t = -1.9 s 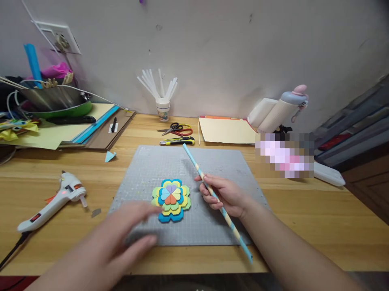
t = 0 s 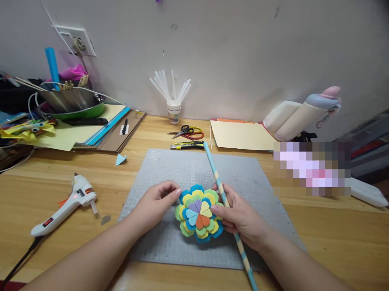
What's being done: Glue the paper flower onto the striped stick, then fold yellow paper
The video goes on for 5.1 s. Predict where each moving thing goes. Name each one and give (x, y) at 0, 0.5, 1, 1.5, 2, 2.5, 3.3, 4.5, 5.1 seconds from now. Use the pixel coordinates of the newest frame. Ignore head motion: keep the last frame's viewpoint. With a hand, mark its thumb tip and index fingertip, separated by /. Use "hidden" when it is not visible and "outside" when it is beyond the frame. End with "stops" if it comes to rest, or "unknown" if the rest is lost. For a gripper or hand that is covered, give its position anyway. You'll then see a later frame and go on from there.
layered paper flower: (199, 213) (202, 227) (198, 200) (195, 196) (195, 195) (199, 194) (202, 198) (210, 189) (177, 181)
blue and yellow striped stick: (229, 213) (231, 224) (229, 218) (228, 218) (227, 216) (229, 211) (230, 213) (241, 202) (224, 215)
left hand: (183, 190)/(180, 197) (189, 201)/(177, 214) (184, 185)/(178, 195) (181, 183)/(174, 194) (180, 183)/(173, 195) (182, 186)/(176, 193) (189, 198)/(184, 203) (174, 191)/(195, 188) (178, 185)/(172, 177)
right hand: (210, 206)/(213, 194) (213, 211)/(212, 200) (212, 207)/(210, 195) (214, 203)/(211, 195) (213, 204)/(213, 200) (216, 198)/(218, 197) (219, 193)/(221, 197) (222, 213)/(224, 198) (216, 201)/(209, 200)

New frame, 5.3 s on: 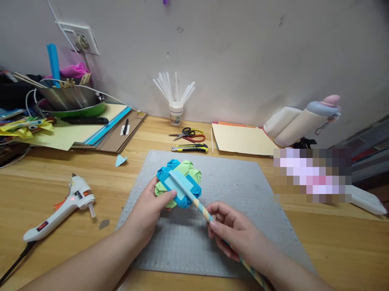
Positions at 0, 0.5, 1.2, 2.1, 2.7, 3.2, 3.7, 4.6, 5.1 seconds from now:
layered paper flower: (179, 184) (176, 186) (182, 196) stops
blue and yellow striped stick: (220, 230) (219, 231) (235, 227) (238, 241) (226, 236) stops
white hot glue gun: (64, 208) (64, 208) (64, 208) (111, 213) (140, 217) (139, 216) (139, 219) (140, 219) (143, 221)
left hand: (179, 188)/(173, 179) (177, 183)/(175, 175) (120, 175)/(114, 169) unknown
right hand: (208, 221)/(206, 219) (208, 225)/(206, 217) (220, 205)/(212, 194) (223, 218)/(206, 210) (216, 223)/(208, 220) (217, 225)/(210, 223) stops

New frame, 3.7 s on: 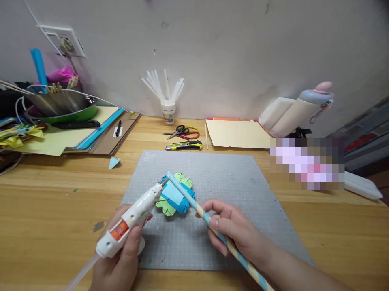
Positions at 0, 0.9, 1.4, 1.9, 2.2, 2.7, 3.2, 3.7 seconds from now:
white hot glue gun: (131, 220) (130, 220) (133, 222) (132, 224) (135, 224) (135, 229) (137, 229) (140, 232)
left hand: (134, 228)/(137, 215) (137, 226)/(138, 220) (138, 230)/(144, 221) (138, 231)/(143, 222) (138, 236)/(144, 226) (140, 237)/(152, 228) (141, 236)/(146, 233) (146, 240)/(153, 236)

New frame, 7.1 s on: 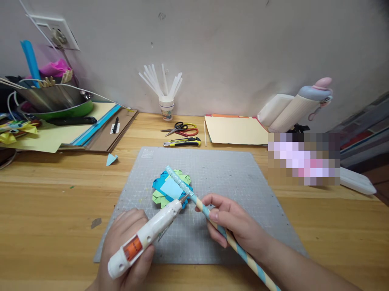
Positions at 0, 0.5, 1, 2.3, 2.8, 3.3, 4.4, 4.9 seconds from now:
blue and yellow striped stick: (219, 226) (223, 227) (221, 230) (225, 230) (215, 218) (217, 219) (212, 218) (213, 220)
white hot glue gun: (146, 237) (138, 230) (127, 223) (68, 195) (66, 202) stops
left hand: (151, 240)/(149, 251) (147, 236)/(151, 236) (130, 232)/(137, 220) (77, 197)/(70, 197) (144, 178)/(144, 169) (155, 179)/(159, 175) (156, 181)/(161, 176) (157, 181)/(161, 176)
right hand: (207, 212)/(201, 212) (210, 210)/(198, 212) (210, 211)/(195, 219) (205, 204)/(197, 200) (206, 211)/(197, 201) (208, 214)/(198, 201) (203, 212)/(195, 199) (203, 212)/(195, 200)

